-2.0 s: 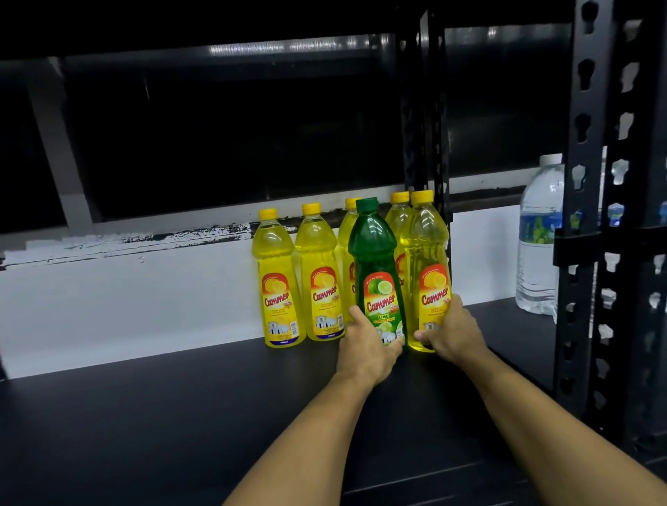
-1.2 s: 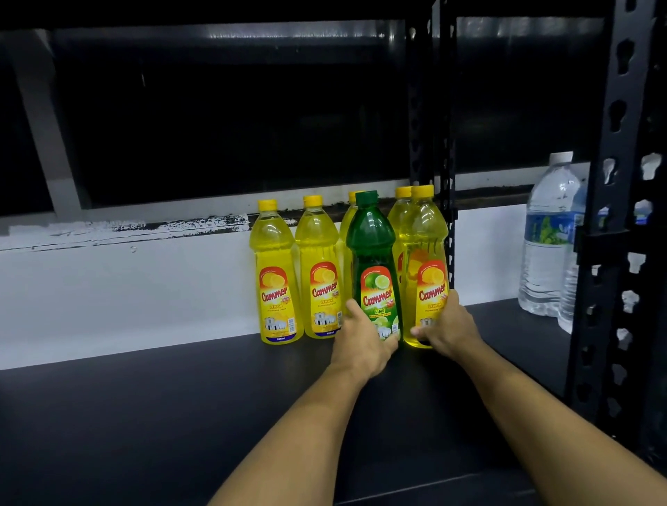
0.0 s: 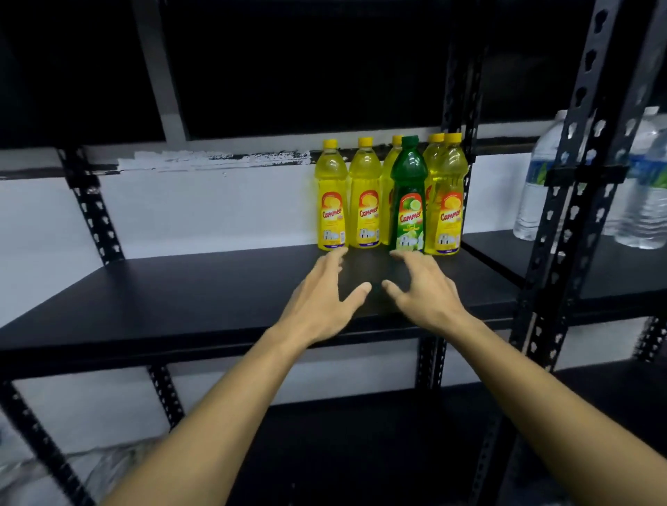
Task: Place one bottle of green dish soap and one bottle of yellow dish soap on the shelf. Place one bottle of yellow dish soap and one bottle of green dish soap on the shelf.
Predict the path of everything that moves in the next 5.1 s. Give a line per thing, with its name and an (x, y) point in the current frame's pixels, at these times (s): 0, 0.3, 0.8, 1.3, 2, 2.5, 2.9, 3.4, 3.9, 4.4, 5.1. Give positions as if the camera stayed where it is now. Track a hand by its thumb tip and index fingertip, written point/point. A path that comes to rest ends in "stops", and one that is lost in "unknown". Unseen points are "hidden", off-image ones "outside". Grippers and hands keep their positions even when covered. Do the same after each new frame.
yellow dish soap bottle: hidden outside outside outside outside outside outside outside (241, 504) (234, 399) (240, 239)
green dish soap bottle: hidden outside outside outside outside outside outside outside (309, 502) (301, 402) (289, 216)
left hand: (368, 282)/(344, 242) (314, 368)/(295, 315) (284, 473)/(271, 422) outside/(237, 500) outside outside outside outside outside/(233, 482) (278, 399)/(234, 367) (282, 243)/(239, 223)
right hand: (384, 278)/(393, 247) (349, 344)/(352, 311) (335, 464)/(336, 432) outside outside outside outside outside outside/(342, 442) (310, 407)/(348, 332) (307, 234)/(345, 161)

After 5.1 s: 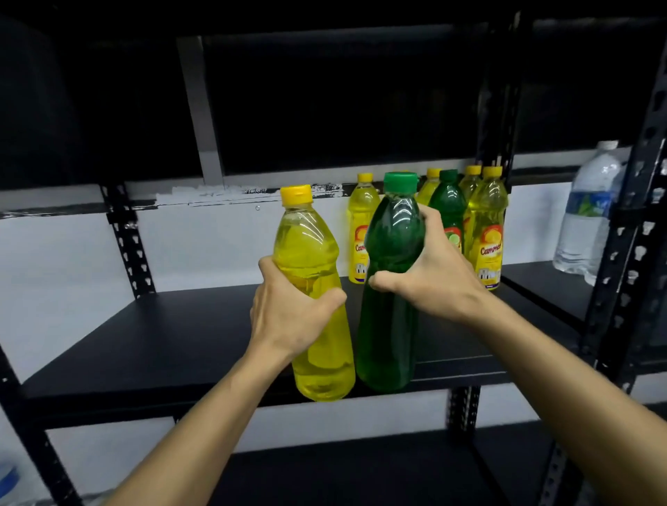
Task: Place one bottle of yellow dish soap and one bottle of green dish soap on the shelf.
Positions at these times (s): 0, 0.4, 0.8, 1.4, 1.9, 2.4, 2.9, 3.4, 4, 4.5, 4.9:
yellow dish soap bottle: (314, 294) (316, 282) (322, 279) (326, 281) (326, 281) (329, 278) (332, 278) (335, 274) (366, 255) (370, 246) (369, 243)
green dish soap bottle: (392, 284) (385, 277) (384, 273) (379, 276) (381, 274) (383, 272) (385, 273) (387, 269) (411, 252) (410, 242) (410, 240)
left hand: (339, 288)/(292, 266) (342, 276)/(299, 254) (349, 279)/(299, 246) (337, 324)/(306, 298) (349, 330)/(302, 293) (352, 329)/(308, 298) (339, 340)/(311, 305) (353, 340)/(318, 296) (381, 310)/(353, 287) (385, 293)/(358, 273) (386, 289)/(358, 269)
right hand: (368, 280)/(405, 204) (362, 274)/(390, 207) (363, 275)/(403, 213) (369, 334)/(398, 295) (364, 337)/(400, 288) (368, 332)/(403, 292) (388, 333)/(400, 294) (371, 335)/(408, 287) (400, 309)/(423, 282) (402, 287)/(437, 255) (403, 283)/(435, 252)

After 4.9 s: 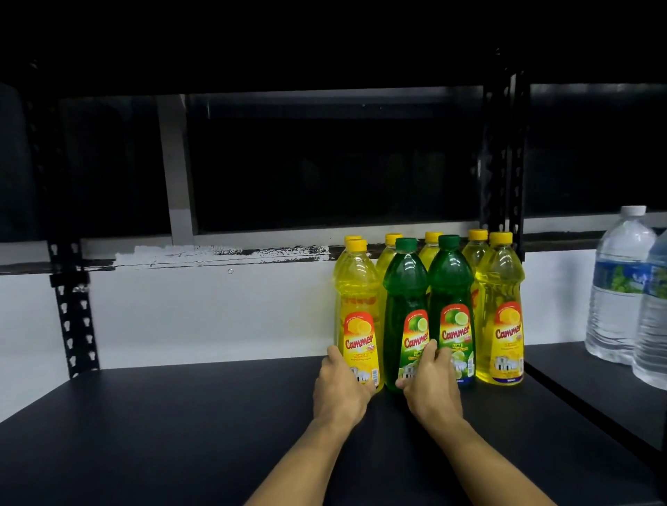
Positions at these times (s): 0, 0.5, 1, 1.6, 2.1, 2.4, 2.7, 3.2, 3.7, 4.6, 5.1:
yellow dish soap bottle: (359, 317) (357, 313) (357, 313) (356, 312) (357, 311) (357, 309) (361, 291) stops
green dish soap bottle: (406, 315) (404, 312) (404, 310) (403, 310) (403, 310) (403, 305) (399, 286) stops
left hand: (376, 381)/(341, 352) (374, 379)/(341, 350) (373, 379)/(340, 350) (372, 379)/(342, 353) (373, 382)/(341, 353) (361, 383)/(335, 356) (345, 429)/(320, 381) outside outside outside outside
right hand: (398, 374)/(437, 335) (394, 373)/(429, 336) (394, 374)/(431, 334) (391, 372)/(431, 333) (389, 378)/(431, 335) (413, 382)/(425, 356) (411, 420)/(424, 383) outside outside outside outside

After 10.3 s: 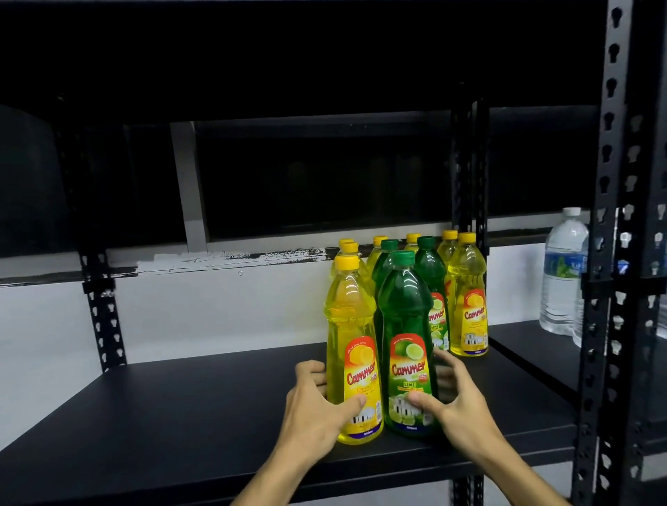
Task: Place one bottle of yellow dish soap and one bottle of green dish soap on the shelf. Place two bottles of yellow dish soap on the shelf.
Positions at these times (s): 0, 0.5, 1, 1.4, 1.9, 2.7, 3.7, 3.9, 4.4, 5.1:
yellow dish soap bottle: (352, 351) (354, 348) (381, 334) (417, 322) (433, 313) (434, 310) (434, 305) (443, 299) stops
green dish soap bottle: (407, 345) (407, 343) (433, 331) (469, 319) (482, 310) (482, 306) (482, 303) (488, 306) stops
left hand: (365, 398)/(326, 363) (380, 426)/(339, 363) (404, 405)/(365, 367) (443, 386)/(400, 347) (460, 372)/(422, 343) (463, 368)/(423, 339) (458, 372)/(412, 341) (439, 380)/(411, 350) outside outside
right hand: (406, 398)/(429, 350) (390, 416)/(430, 346) (429, 401)/(459, 355) (468, 384)/(486, 351) (482, 369)/(500, 345) (482, 363)/(500, 340) (483, 363)/(520, 335) (478, 373)/(502, 342) outside outside

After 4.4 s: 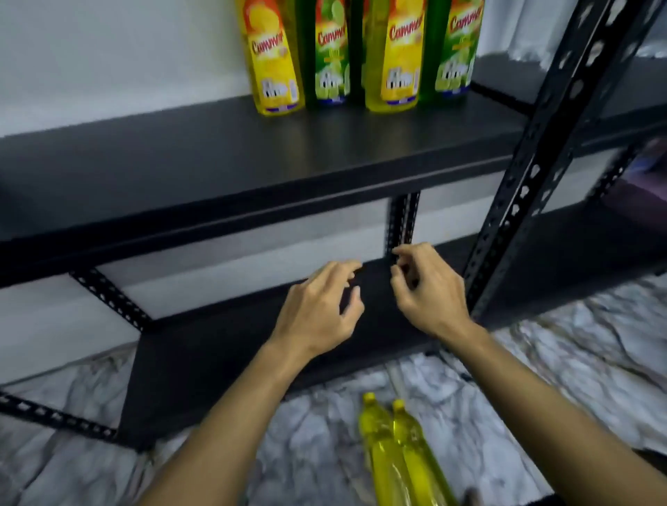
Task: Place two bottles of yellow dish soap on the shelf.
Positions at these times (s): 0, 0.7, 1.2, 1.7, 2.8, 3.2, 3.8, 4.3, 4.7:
yellow dish soap bottle: (385, 455) (385, 455) (391, 456) (397, 461) (322, 356) (286, 318) (106, 119) outside outside
yellow dish soap bottle: (419, 459) (419, 459) (426, 461) (443, 436) (388, 343) (368, 308) (358, 137) outside outside
left hand: (358, 290)/(358, 264) (375, 429)/(368, 408) (375, 429)/(363, 414) (409, 435)/(368, 434) (341, 357)/(305, 338) (321, 315)/(266, 286) (237, 137)/(135, 83) outside outside
right hand: (395, 267)/(394, 249) (409, 453)/(428, 425) (403, 458)/(425, 440) (422, 440)/(449, 426) (373, 358)/(395, 328) (344, 316)/(376, 265) (307, 176)/(366, 95) outside outside

